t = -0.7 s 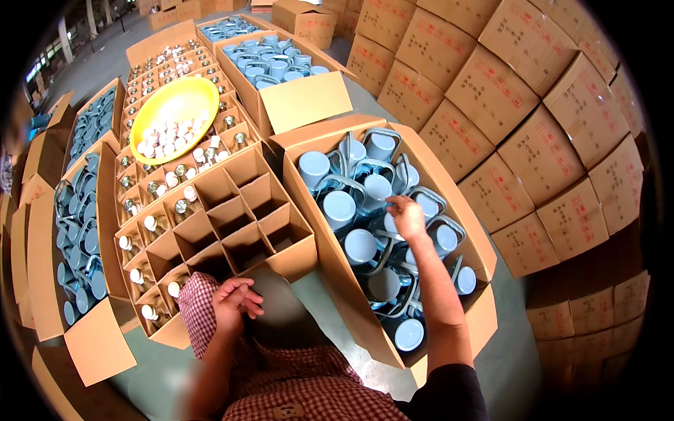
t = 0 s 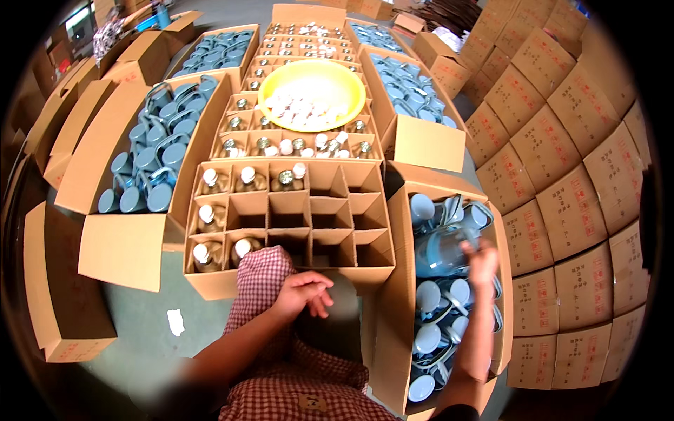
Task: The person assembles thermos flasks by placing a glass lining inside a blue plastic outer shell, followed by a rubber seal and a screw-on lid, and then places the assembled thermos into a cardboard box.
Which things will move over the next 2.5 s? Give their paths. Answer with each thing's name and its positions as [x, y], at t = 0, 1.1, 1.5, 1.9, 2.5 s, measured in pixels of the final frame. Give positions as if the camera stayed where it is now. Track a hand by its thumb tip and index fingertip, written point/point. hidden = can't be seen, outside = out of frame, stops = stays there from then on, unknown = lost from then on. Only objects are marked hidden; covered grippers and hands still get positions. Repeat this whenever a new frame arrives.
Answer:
blue plastic thermos shell: [444, 250] [288, 289] [259, 300] [256, 287] [183, 312]
gray screw-on base cap: hidden [310, 205] [255, 224] [253, 219] [182, 234]
left hand: [322, 285]/[331, 286] [271, 252]/[285, 250] [251, 259]/[264, 252] [244, 256]/[256, 247] [132, 262]/[153, 213]
right hand: [464, 248]/[469, 250] [375, 335]/[373, 311] [294, 206]/[293, 175] [241, 197]/[240, 170] [217, 182]/[196, 195]

